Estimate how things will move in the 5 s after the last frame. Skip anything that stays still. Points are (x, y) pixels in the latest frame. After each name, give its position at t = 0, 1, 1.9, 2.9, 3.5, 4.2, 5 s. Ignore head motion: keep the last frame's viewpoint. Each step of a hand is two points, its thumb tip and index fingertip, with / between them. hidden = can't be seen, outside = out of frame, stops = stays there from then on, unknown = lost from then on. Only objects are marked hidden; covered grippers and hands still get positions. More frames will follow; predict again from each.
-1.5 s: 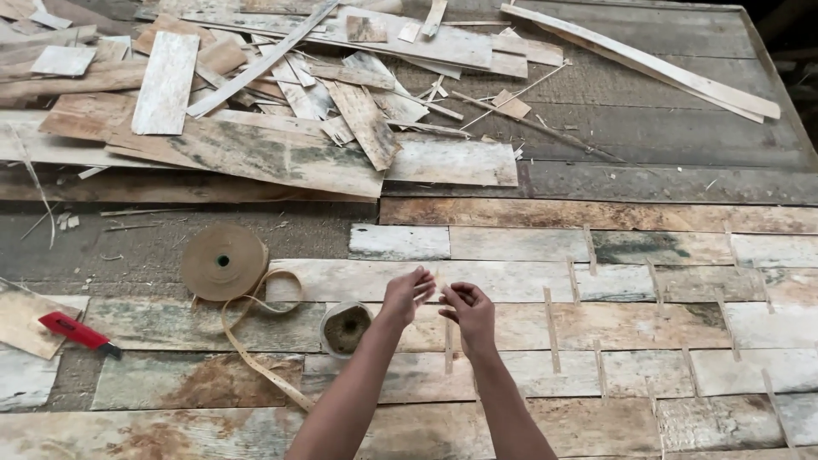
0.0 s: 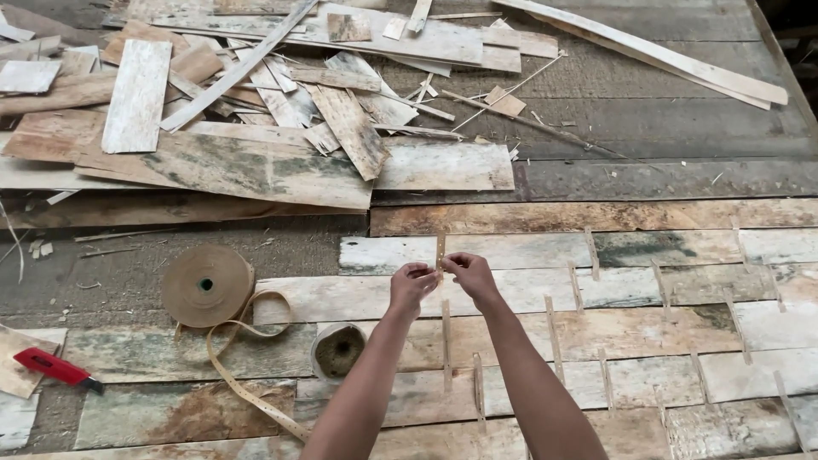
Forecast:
left hand: (440, 273)/(426, 266) (444, 285)/(438, 279) (447, 280)/(432, 277) stops
right hand: (441, 260)/(442, 260) (448, 245)/(450, 246) (443, 236)/(447, 247) (442, 235)/(448, 242) (438, 234)/(459, 241) (442, 235)/(453, 246) (444, 232)/(442, 229)

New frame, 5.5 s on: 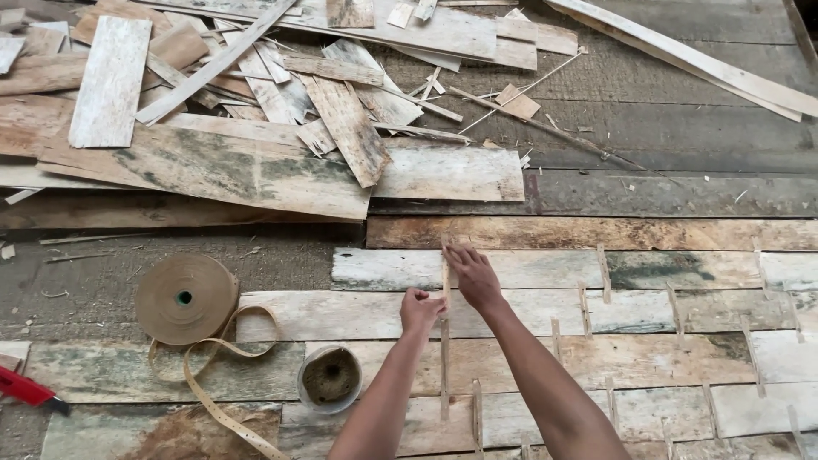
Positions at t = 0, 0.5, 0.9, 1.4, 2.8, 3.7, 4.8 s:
long narrow brown veneer strip: (156, 211) (156, 211) (156, 211) (156, 211) (156, 211) (156, 211) (40, 208)
left hand: (446, 303)/(430, 297) (445, 303)/(429, 298) (445, 304)/(429, 298) (442, 311)/(441, 300) (444, 321)/(458, 291) (301, 424)/(307, 421) (190, 239)/(200, 208)
right hand: (462, 267)/(442, 253) (462, 285)/(441, 263) (459, 298)/(441, 276) (462, 305)/(440, 294) (458, 271)/(445, 240) (364, 385)/(368, 363) (364, 236)/(376, 221)

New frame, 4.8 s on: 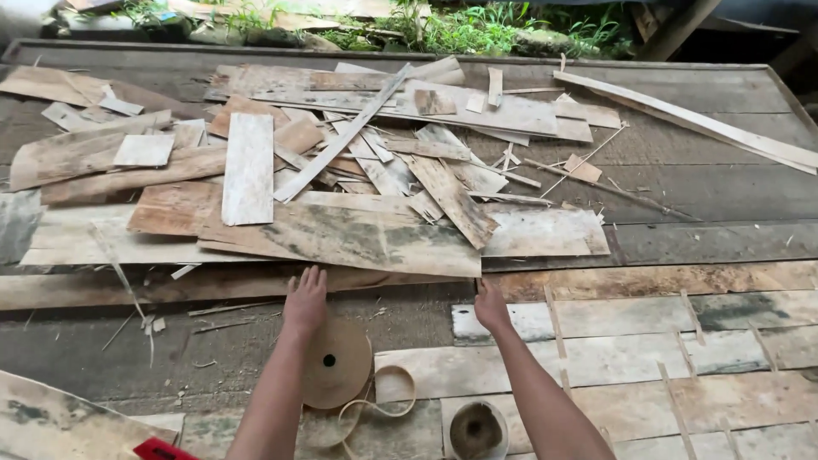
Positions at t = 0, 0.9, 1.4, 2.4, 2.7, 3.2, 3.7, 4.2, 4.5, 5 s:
long narrow brown veneer strip: (217, 284) (221, 291) (223, 294) (233, 290) (230, 292) (228, 293) (220, 305) stops
long loose tail of brown paper tape roll: (348, 441) (348, 441) (348, 441) (348, 441) (348, 441) (348, 441) (348, 441) (348, 441) outside outside
left hand: (316, 305)/(323, 275) (326, 305)/(326, 285) (329, 307)/(326, 289) (343, 305)/(346, 287) (343, 305)/(346, 293) (343, 305)/(342, 290) (369, 337)/(355, 318) (375, 409)/(366, 392) (360, 415)/(362, 394) (389, 454)/(394, 426)
right hand: (477, 294)/(481, 279) (470, 297)/(476, 292) (466, 299)/(472, 293) (470, 295)/(476, 283) (464, 299)/(474, 285) (465, 300)/(472, 286) (475, 328)/(476, 326) (496, 413)/(497, 407) (499, 425)/(495, 415) (448, 426)/(453, 423)

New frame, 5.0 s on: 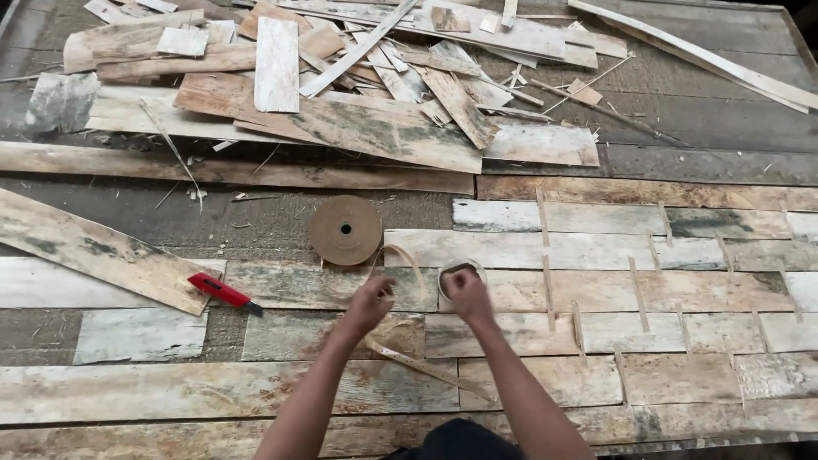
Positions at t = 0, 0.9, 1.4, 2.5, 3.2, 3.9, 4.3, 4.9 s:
long loose tail of brown paper tape roll: (376, 342) (388, 340) (389, 303) (394, 329) (404, 332) (406, 339) (398, 337) (397, 361)
left hand: (391, 306)/(396, 284) (414, 315)/(425, 312) (340, 281)/(350, 269) (439, 370)/(444, 358) (413, 356)/(430, 346) (430, 378)/(442, 361) (410, 373)/(415, 346) (414, 376)/(403, 346)
right hand: (442, 278)/(445, 282) (404, 329)/(406, 340) (449, 341)/(451, 341) (471, 373)/(467, 373) (508, 370)/(511, 342) (488, 347)/(493, 345) (448, 367)/(451, 359) (424, 406)/(422, 401)

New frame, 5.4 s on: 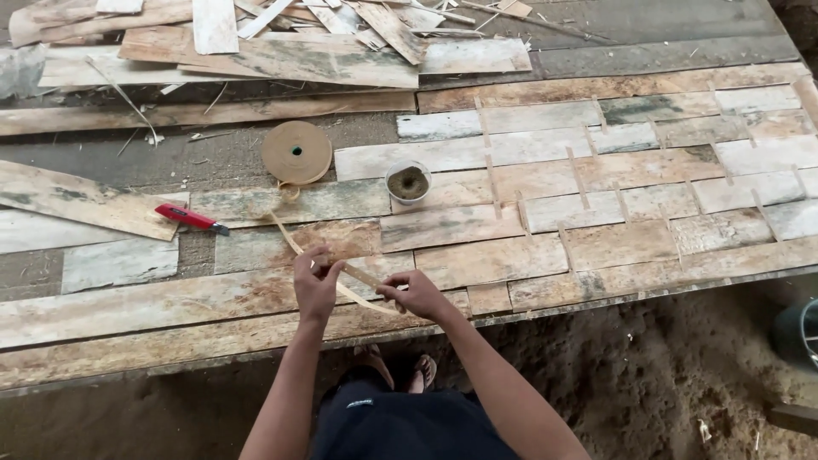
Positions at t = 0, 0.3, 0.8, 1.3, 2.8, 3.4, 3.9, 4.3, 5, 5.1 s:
long loose tail of brown paper tape roll: (343, 284) (338, 277) (347, 277) (336, 269) (308, 264) stops
left hand: (343, 260)/(326, 246) (331, 257)/(316, 241) (356, 257)/(363, 241) (344, 249)/(351, 227) (330, 239)/(340, 217) (334, 237)/(343, 217) (325, 236)/(333, 212) (319, 228)/(327, 209) (328, 232)/(339, 210) (330, 235)/(340, 210)
right hand: (378, 289)/(376, 291) (383, 270)/(381, 272) (359, 259)/(357, 259) (356, 248)/(354, 247) (330, 236)/(334, 230) (331, 235)/(335, 230) (341, 226)/(345, 217) (338, 228)/(338, 223) (333, 233)/(334, 227) (334, 233)/(333, 229)

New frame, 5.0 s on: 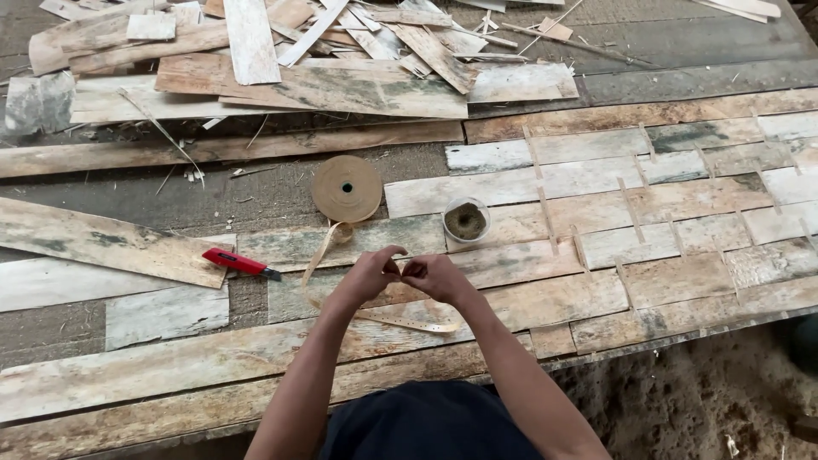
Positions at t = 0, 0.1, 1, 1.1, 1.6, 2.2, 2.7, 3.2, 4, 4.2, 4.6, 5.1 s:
short strip of brown paper tape: hidden hidden (379, 261) (378, 259) (434, 234) (458, 227) (457, 228) (458, 231) (544, 282) (546, 322) (562, 323) (566, 329)
left hand: (397, 281)/(406, 257) (398, 284)/(408, 257) (375, 244)/(362, 221) (377, 243)/(363, 220) (394, 244)/(380, 228) (385, 268)/(385, 261) (379, 283)/(381, 275) (374, 289)/(377, 281) (469, 321)/(469, 315) (517, 336)/(518, 327) (545, 353)/(545, 342) (545, 355)/(545, 347)
right hand: (403, 282)/(402, 275) (403, 283)/(401, 277) (379, 286)/(386, 275) (374, 278)/(382, 266) (440, 241)/(438, 235) (462, 244)/(454, 232) (462, 230)/(459, 231) (466, 233)/(468, 232) (550, 291)/(552, 284) (572, 319)/(569, 311) (586, 330)/(583, 321) (586, 335)/(585, 325)

